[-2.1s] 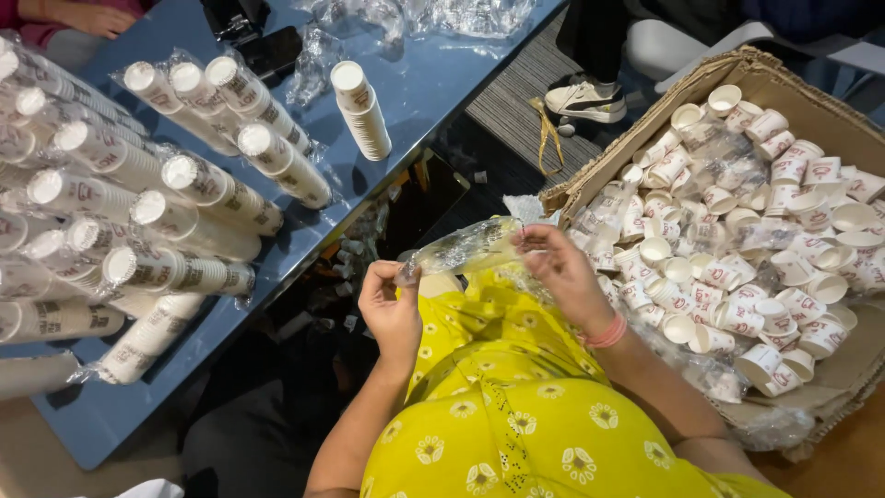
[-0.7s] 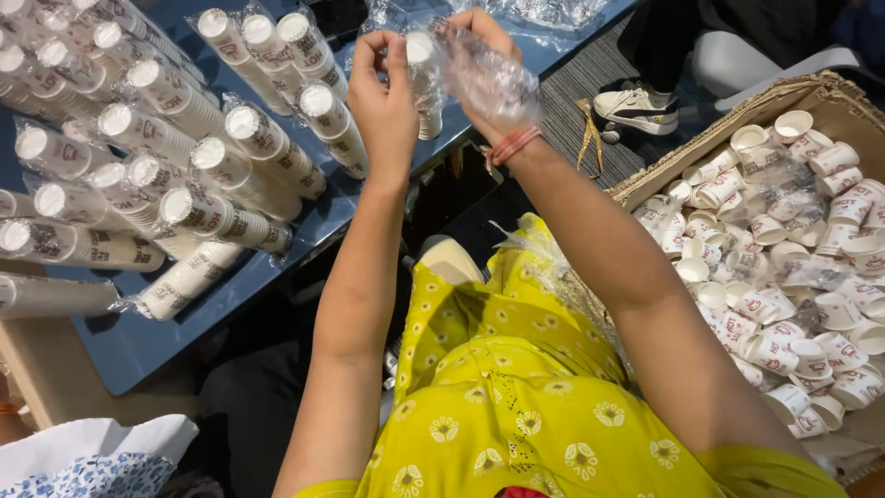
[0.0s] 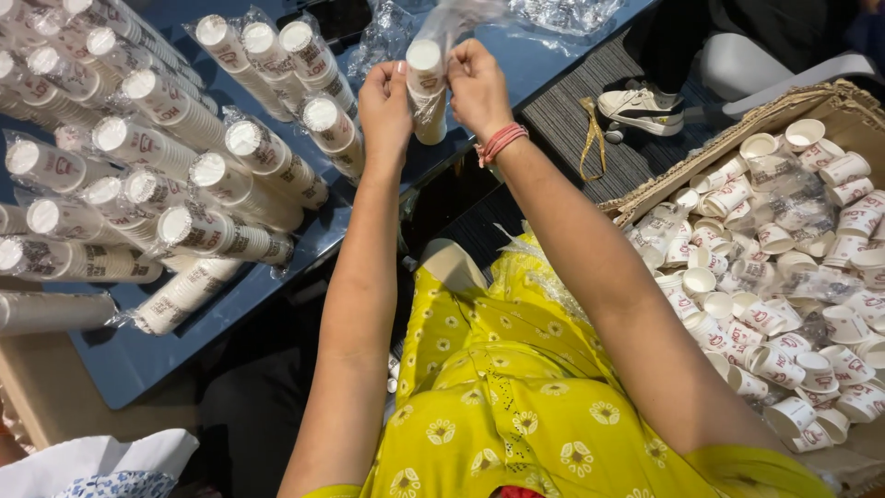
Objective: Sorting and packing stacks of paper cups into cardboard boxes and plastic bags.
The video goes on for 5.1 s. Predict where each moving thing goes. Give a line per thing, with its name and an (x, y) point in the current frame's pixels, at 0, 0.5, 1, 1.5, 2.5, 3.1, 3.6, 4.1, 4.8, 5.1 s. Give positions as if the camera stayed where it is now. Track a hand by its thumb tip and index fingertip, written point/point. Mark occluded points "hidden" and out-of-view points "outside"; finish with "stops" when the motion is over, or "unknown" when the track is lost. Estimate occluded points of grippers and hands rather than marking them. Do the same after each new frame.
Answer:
clear plastic sleeve bag: (440, 39) (434, 58) (428, 65) (429, 71) (430, 80) (431, 91) (443, 95) (437, 101) (437, 109) (446, 99)
left hand: (400, 63)/(412, 73) (397, 67)/(406, 73) (401, 89)/(405, 97) (406, 93)/(403, 102) (412, 110)/(403, 111) (411, 119)/(402, 120) (424, 125)/(415, 122) (413, 136)/(406, 133) (406, 136)/(401, 136) (393, 142)/(388, 126)
right hand: (450, 55)/(451, 66) (444, 61)/(441, 70) (445, 82)/(446, 91) (448, 88)/(446, 98) (449, 100)/(450, 88) (453, 114)/(448, 102) (465, 121)/(461, 109) (451, 125)/(449, 115) (447, 131)/(441, 102) (454, 135)/(454, 114)

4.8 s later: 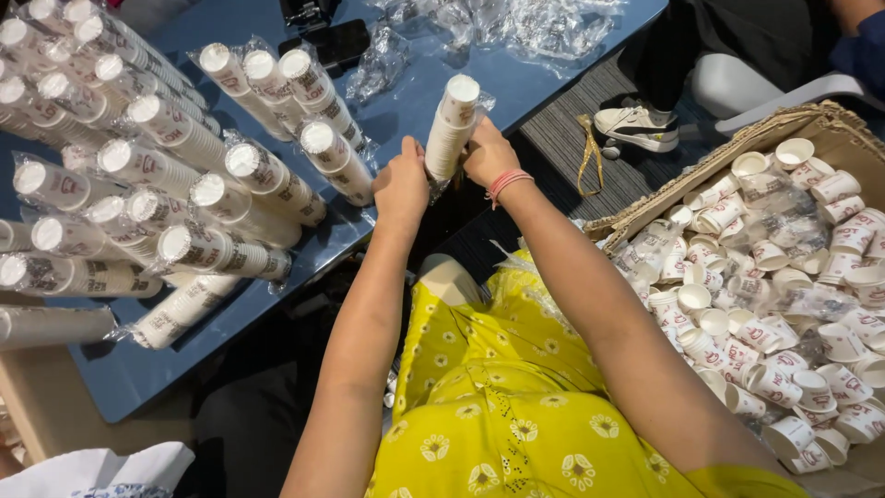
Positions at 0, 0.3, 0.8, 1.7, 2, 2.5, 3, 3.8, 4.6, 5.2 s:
stack of white paper cups: (449, 131) (459, 120) (463, 125) (504, 208) (525, 206) (548, 215) (505, 256) (428, 127) (359, 140) (360, 137)
clear plastic sleeve bag: (451, 130) (459, 121) (465, 126) (508, 211) (529, 208) (552, 217) (507, 260) (428, 129) (359, 141) (360, 137)
left hand: (420, 156)/(415, 155) (408, 162)/(403, 147) (445, 185)/(425, 143) (441, 220)/(446, 196) (458, 233)/(458, 211) (468, 237)/(467, 225) (438, 230)/(467, 226) (360, 218)/(352, 216) (389, 215)/(378, 219) (394, 217)/(384, 223)
right hand: (459, 151)/(454, 123) (466, 155)/(466, 134) (462, 159)/(460, 147) (452, 237)/(467, 197) (472, 259)/(470, 214) (476, 255)/(483, 210) (456, 265)/(469, 214) (424, 172)/(438, 131) (386, 185)/(382, 137) (409, 200)/(409, 155)

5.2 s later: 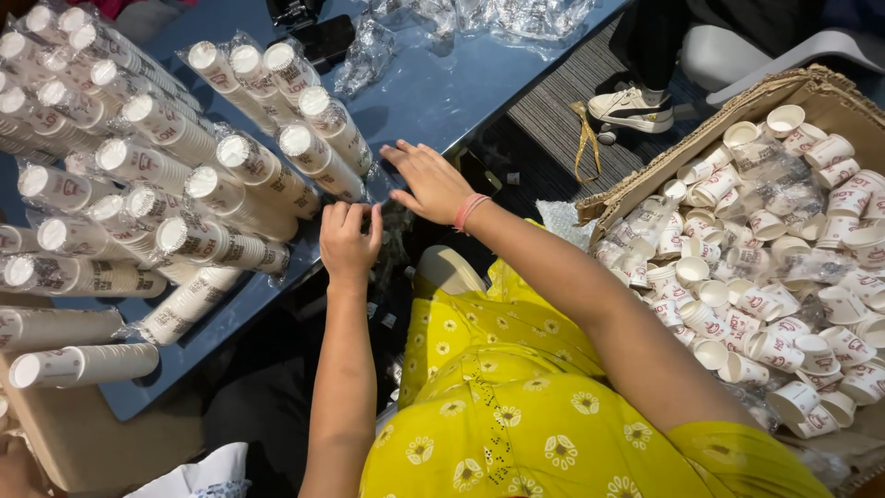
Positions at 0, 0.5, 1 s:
right hand: (392, 189)/(388, 144) (634, 223)/(664, 178) (624, 235)/(653, 211)

